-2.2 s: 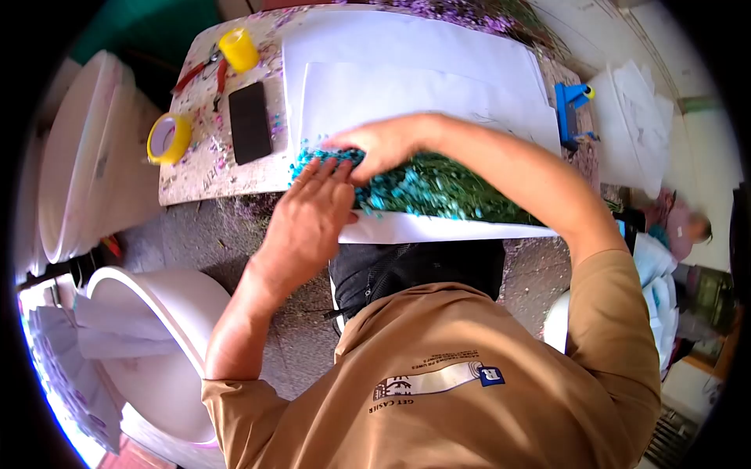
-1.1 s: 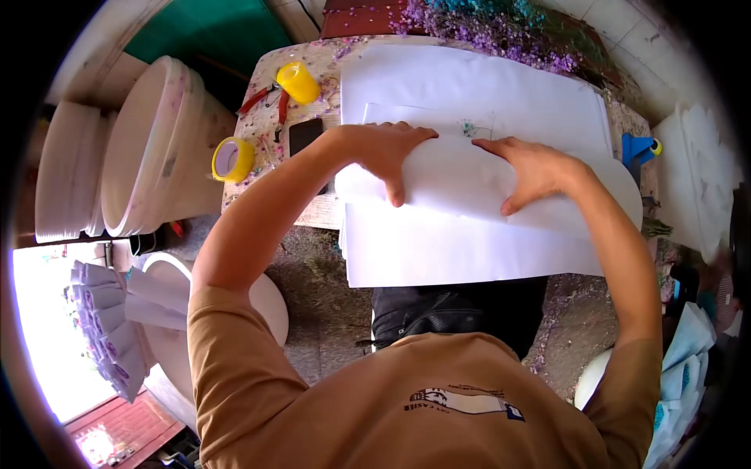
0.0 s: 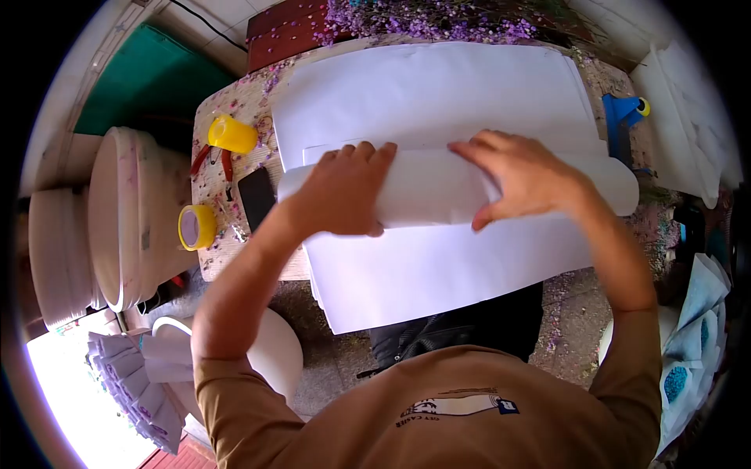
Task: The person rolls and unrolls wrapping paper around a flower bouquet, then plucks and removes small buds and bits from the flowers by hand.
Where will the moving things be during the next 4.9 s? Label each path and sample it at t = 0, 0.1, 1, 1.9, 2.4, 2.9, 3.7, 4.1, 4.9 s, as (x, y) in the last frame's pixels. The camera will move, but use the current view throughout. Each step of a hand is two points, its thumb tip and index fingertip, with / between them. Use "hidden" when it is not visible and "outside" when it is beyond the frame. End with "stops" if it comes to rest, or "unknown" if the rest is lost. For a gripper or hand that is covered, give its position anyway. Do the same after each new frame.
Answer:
compact bunch of blue flowers: hidden hidden hidden (327, 290) (341, 266) (338, 268) (336, 271) (329, 282) hidden
white wrapping paper sheet: (452, 188) (459, 180) (453, 261) (440, 276) (425, 260) (416, 268) (412, 270) (432, 277) (542, 257)
left hand: (374, 223)/(389, 147) (370, 214)/(393, 141) (398, 288)/(392, 253) (435, 302)/(436, 272) unknown
right hand: (484, 220)/(462, 143) (484, 211)/(468, 138) (489, 268)/(465, 259) (499, 289)/(467, 228) (494, 299)/(460, 227) (496, 303)/(457, 224) (496, 302)/(454, 217) (488, 297)/(457, 219) (651, 133)/(650, 138)

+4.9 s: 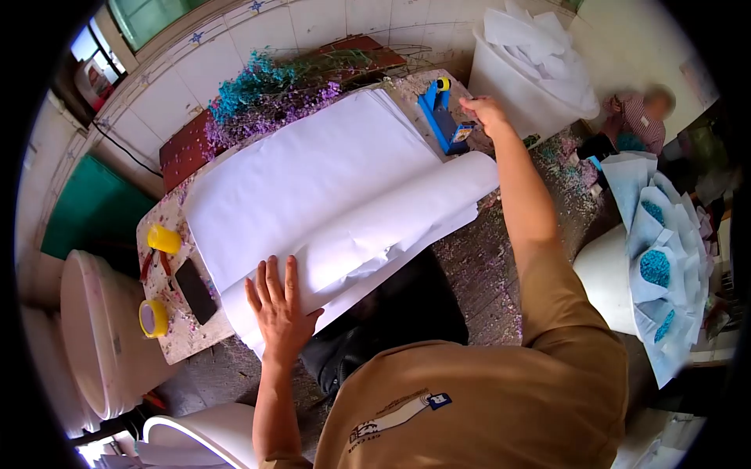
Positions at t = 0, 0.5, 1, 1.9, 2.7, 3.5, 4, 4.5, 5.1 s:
compact bunch of blue flowers: hidden hidden (479, 188) (489, 193) hidden hidden (488, 203) (498, 190) (514, 160)
white wrapping paper sheet: (370, 232) (366, 234) (332, 264) (333, 261) (365, 235) (352, 245) (319, 273) (336, 263) (376, 241)
left hand: (320, 311)/(293, 257) (318, 312)/(291, 261) (314, 312)/(288, 263) (304, 282)/(278, 261) (232, 331)/(239, 330) (233, 331)/(236, 328) (235, 329)/(239, 326) (234, 329)/(238, 325) (341, 266)/(338, 221)
right hand: (459, 98)/(463, 103) (479, 142)/(490, 138) (312, 286)/(327, 292) (358, 302)/(372, 287) (458, 103)/(463, 110) (462, 153)/(465, 160) (247, 322)/(263, 315) (241, 291)/(243, 262) (380, 244)/(349, 217)

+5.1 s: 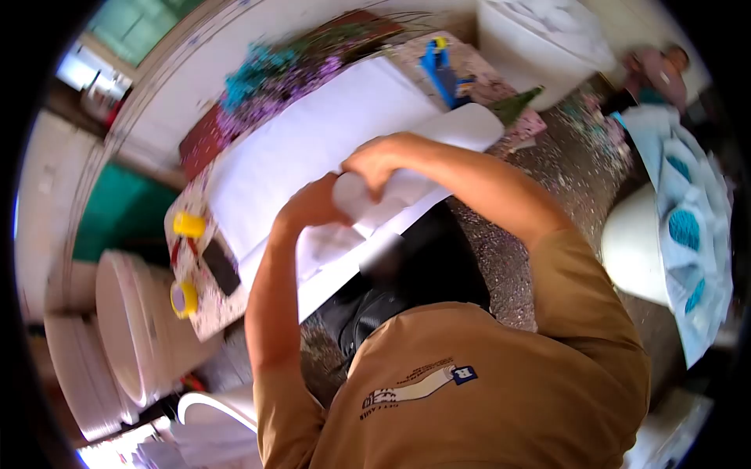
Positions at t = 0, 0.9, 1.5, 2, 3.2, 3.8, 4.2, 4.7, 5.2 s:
compact bunch of blue flowers: (513, 106) (496, 114) (490, 118) (484, 107) (543, 86) (540, 101) (546, 104) (578, 142) (556, 185)
white wrapping paper sheet: (381, 199) (357, 187) (358, 188) (341, 177) (411, 115) (406, 118) (407, 130) (401, 160) (381, 162)
left hand: (348, 225)/(343, 184) (356, 185)/(362, 158) (407, 182)/(413, 138) (379, 158)/(416, 145) (458, 122)/(466, 111) (469, 120)/(480, 113) (469, 130)/(471, 114) (475, 155)/(487, 113) (346, 227)/(339, 211)
right hand: (383, 201)/(354, 179) (436, 152)/(426, 141) (433, 170)/(417, 135) (422, 160)/(408, 122) (497, 96)/(494, 95) (481, 139)/(475, 139) (465, 86)/(469, 91) (503, 172)/(505, 155) (410, 189)/(410, 162)

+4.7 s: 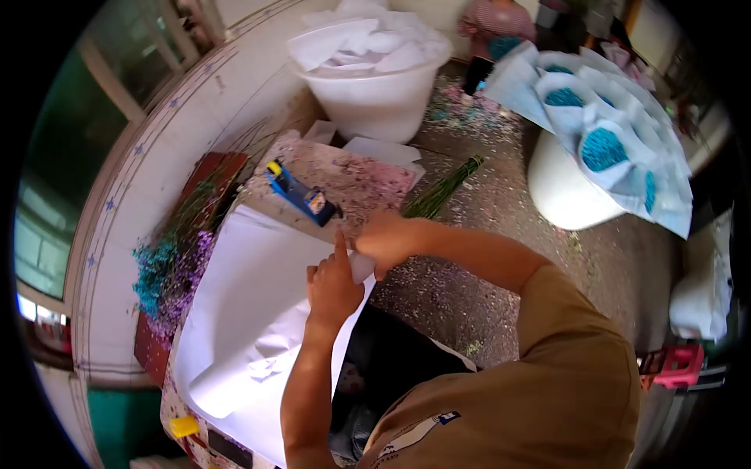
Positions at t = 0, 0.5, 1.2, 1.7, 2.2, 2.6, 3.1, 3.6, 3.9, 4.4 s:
compact bunch of blue flowers: (441, 191) (448, 237) (353, 338) (396, 379) (405, 374) (409, 365) (404, 372) (387, 382) (399, 382) (365, 384)
white wrapping paper sheet: (293, 328) (284, 328) (392, 362) (430, 407) (431, 404) (435, 397) (429, 401) (428, 383) (429, 377) (410, 366)
tiny blue flower bud: hidden hidden hidden hidden hidden hidden hidden (256, 287) (283, 273) (283, 273)
left hand: (352, 279)/(339, 232) (292, 393)/(281, 379) (407, 398)/(338, 355) (395, 448)/(338, 384) (340, 430)/(338, 426) (341, 432)/(338, 427) (343, 426)/(340, 421) (297, 419)/(290, 413) (344, 424)/(340, 420) (297, 419)/(275, 410)
right hand: (387, 275)/(380, 255) (320, 337)/(308, 308) (406, 378)/(375, 318) (425, 388)/(406, 335) (415, 398)/(396, 346) (421, 389)/(403, 341) (417, 391)/(396, 349) (415, 389)/(395, 348) (413, 390)/(393, 351) (415, 387)/(391, 340)

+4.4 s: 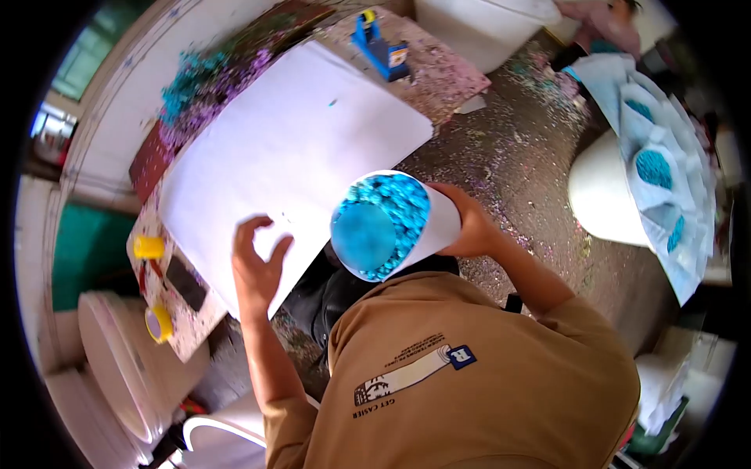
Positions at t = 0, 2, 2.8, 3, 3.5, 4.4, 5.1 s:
large bunch of blue flowers: (654, 169) (654, 169) (658, 171) (667, 170) hidden hidden (166, 120)
pale blue bouquet sleeve: (657, 197) (657, 197) (659, 191) (657, 175) (718, 137) (243, 184) (265, 137)
left hand: (287, 238)/(268, 219) (187, 350)/(183, 357) (234, 229)/(246, 239) (235, 226)/(245, 237) (452, 168)/(438, 115) (298, 195)/(309, 202) (459, 211)/(461, 204)
right hand: (432, 249)/(429, 188) (369, 192)/(358, 173) (640, 185)/(640, 189) (660, 182)/(657, 185) unknown

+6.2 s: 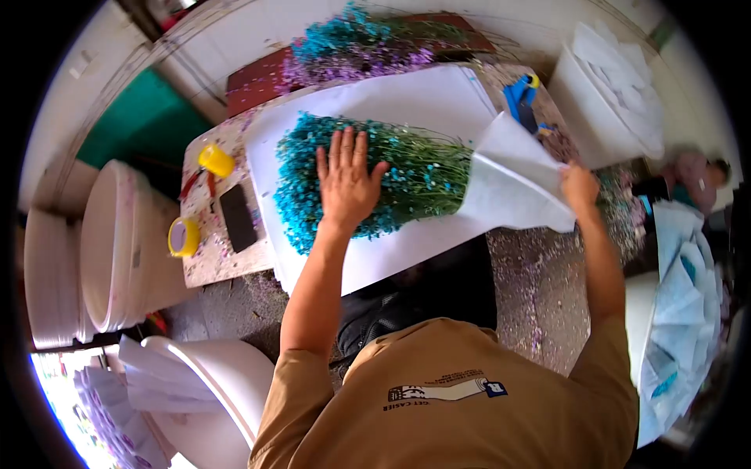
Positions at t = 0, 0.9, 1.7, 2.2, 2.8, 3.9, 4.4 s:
large bunch of blue flowers: (370, 176) (427, 177) (436, 176) (427, 173) (370, 164) (375, 185) (410, 181)
pale blue bouquet sleeve: (514, 182) (612, 227) hidden hidden hidden hidden hidden
blue flower sprig: hidden hidden hidden (456, 115) (404, 109) (140, 48) outside
left hand: (384, 162)/(363, 132) (404, 163)/(385, 131) (407, 163)/(388, 131) (404, 164)/(384, 131) (502, 115)/(496, 111) unknown
right hand: (566, 168)/(572, 173) (647, 218)/(645, 229) (622, 85)/(619, 80) (557, 152)/(558, 147) (556, 169)/(561, 156) (535, 165)/(536, 161) (537, 164)/(537, 162)

